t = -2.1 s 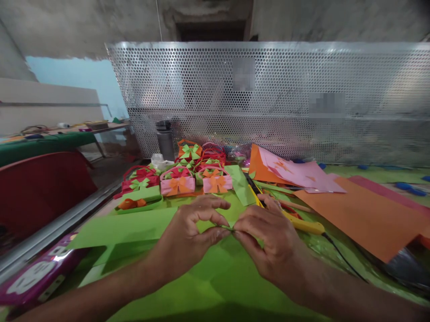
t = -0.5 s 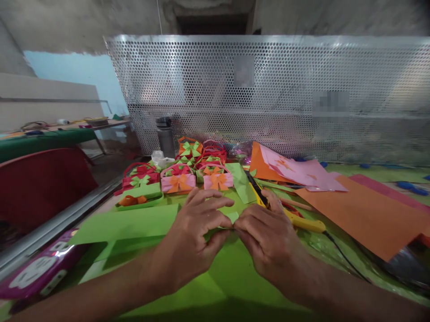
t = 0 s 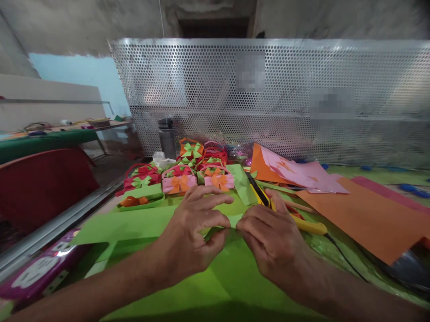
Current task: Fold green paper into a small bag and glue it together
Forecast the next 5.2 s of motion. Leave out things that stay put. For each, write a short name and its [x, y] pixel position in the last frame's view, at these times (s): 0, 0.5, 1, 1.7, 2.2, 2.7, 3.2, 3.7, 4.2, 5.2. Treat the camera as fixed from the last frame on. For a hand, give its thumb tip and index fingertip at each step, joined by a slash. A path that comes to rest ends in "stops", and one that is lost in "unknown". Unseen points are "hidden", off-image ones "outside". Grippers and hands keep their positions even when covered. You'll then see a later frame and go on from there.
folded green paper bag: [230, 240] [231, 232] [231, 237] [227, 231] [228, 233] [230, 241] [229, 239] [229, 233] [226, 230] [237, 225]
yellow glue gun: [301, 224] [301, 224] [301, 224] [301, 224] [301, 224] [301, 224] [301, 224] [301, 224] [301, 224] [286, 219]
left hand: [221, 226]/[232, 233] [223, 214]/[227, 210] [228, 220]/[236, 228] [223, 212]/[226, 219] [222, 213]/[227, 221] [228, 227]/[231, 238] [226, 220]/[228, 231] [223, 212]/[229, 222] [227, 214]/[222, 200] [225, 217]/[225, 224]
right hand: [247, 227]/[241, 241] [247, 220]/[247, 236] [244, 225]/[237, 234] [239, 222]/[236, 220] [246, 222]/[242, 233] [242, 230]/[238, 242] [242, 226]/[238, 237] [248, 220]/[242, 232] [246, 216]/[247, 228] [287, 204]/[287, 207]

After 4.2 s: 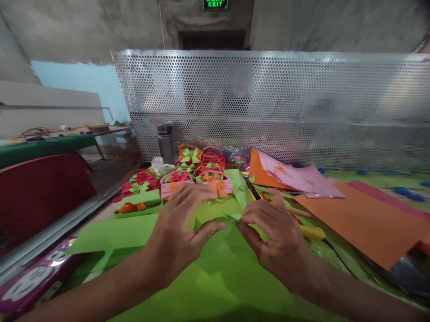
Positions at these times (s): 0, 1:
folded green paper bag: [224, 236] [235, 232]
yellow glue gun: [306, 231] [284, 225]
left hand: [225, 220]/[220, 206] [223, 223]/[223, 230]
right hand: [243, 222]/[244, 234] [284, 210]/[285, 212]

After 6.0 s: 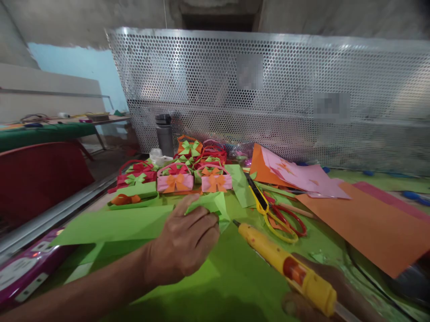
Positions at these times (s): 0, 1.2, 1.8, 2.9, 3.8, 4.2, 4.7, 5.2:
folded green paper bag: [214, 211] [227, 207] [230, 228] [233, 238] [234, 245] stops
yellow glue gun: [289, 266] [281, 229] hidden [316, 264] stops
left hand: [215, 232]/[220, 236] [213, 215]/[214, 224] [225, 234]/[227, 248] [231, 243]/[236, 226] [227, 240]/[232, 252] [226, 242]/[234, 255] [224, 238]/[230, 249] [224, 244]/[231, 260]
right hand: [286, 290]/[294, 295] [309, 246]/[290, 222] [239, 243]/[241, 235] [244, 245]/[242, 257] [240, 246]/[240, 252] [244, 245]/[242, 254] [249, 244]/[245, 250] [243, 246]/[239, 257]

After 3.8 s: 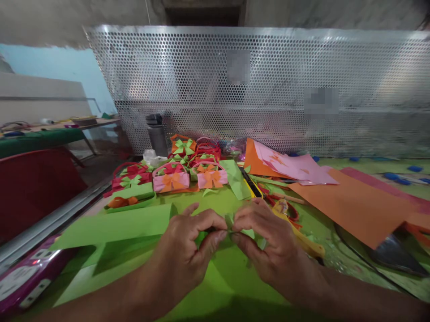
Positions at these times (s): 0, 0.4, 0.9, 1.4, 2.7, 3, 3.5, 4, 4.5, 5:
folded green paper bag: [230, 233] [231, 233] [229, 231] [228, 234] [229, 224] [227, 228] [241, 254] [242, 252] [219, 227] [229, 230]
left hand: [223, 229]/[228, 239] [222, 230]/[231, 242] [220, 227]/[226, 237] [220, 233]/[228, 247] [201, 195]/[211, 183] [221, 216]/[226, 204] [229, 231]/[226, 234] [233, 247]/[238, 254] [213, 216]/[210, 229] [221, 226]/[220, 224]
right hand: [235, 233]/[235, 238] [239, 232]/[237, 240] [244, 231]/[239, 236] [238, 233]/[235, 243] [248, 194]/[248, 199] [245, 193]/[246, 202] [241, 197]/[234, 190] [236, 210]/[230, 194] [235, 229]/[237, 208] [239, 223]/[236, 228]

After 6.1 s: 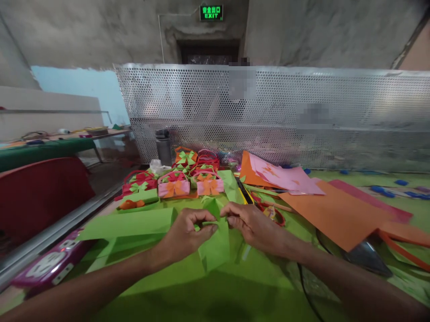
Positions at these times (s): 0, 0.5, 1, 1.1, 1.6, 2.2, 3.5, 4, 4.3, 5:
folded green paper bag: [216, 236] [223, 226] [219, 221] [219, 222] [221, 227] [221, 224] [216, 219] [214, 224] [215, 224] [218, 227]
left hand: [217, 226]/[217, 233] [227, 224]/[224, 222] [226, 222]/[222, 225] [226, 222]/[223, 227] [228, 230]/[222, 230] [225, 214]/[217, 224] [221, 211]/[218, 225] [212, 212]/[217, 213] [212, 211]/[220, 215] [209, 214]/[220, 220]
right hand: [228, 219]/[220, 221] [233, 213]/[233, 221] [232, 216]/[232, 221] [231, 219]/[231, 221] [234, 220]/[232, 223] [232, 222]/[229, 225] [235, 228]/[223, 218] [232, 231]/[222, 222] [232, 230]/[223, 227] [237, 231]/[229, 234]

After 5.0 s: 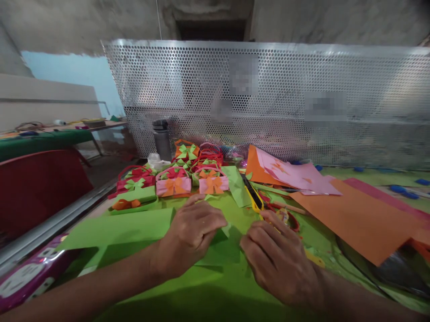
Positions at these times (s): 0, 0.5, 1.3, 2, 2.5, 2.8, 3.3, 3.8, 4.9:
folded green paper bag: [227, 240] [232, 241] [235, 244] [242, 243] [242, 246] [243, 246] [242, 246] [241, 245] [235, 249]
left hand: [215, 222]/[229, 231] [212, 222]/[225, 230] [217, 223]/[230, 233] [226, 241]/[234, 240] [228, 243]/[234, 242] [228, 247]/[236, 245] [224, 239]/[237, 235] [227, 246]/[238, 224] [224, 235]/[238, 210]
right hand: [251, 246]/[241, 248] [237, 255]/[239, 235] [256, 247]/[240, 241] [256, 252]/[242, 240] [252, 245]/[243, 244] [250, 243]/[244, 244] [258, 246]/[245, 246] [265, 251]/[248, 247] [246, 248]/[237, 244]

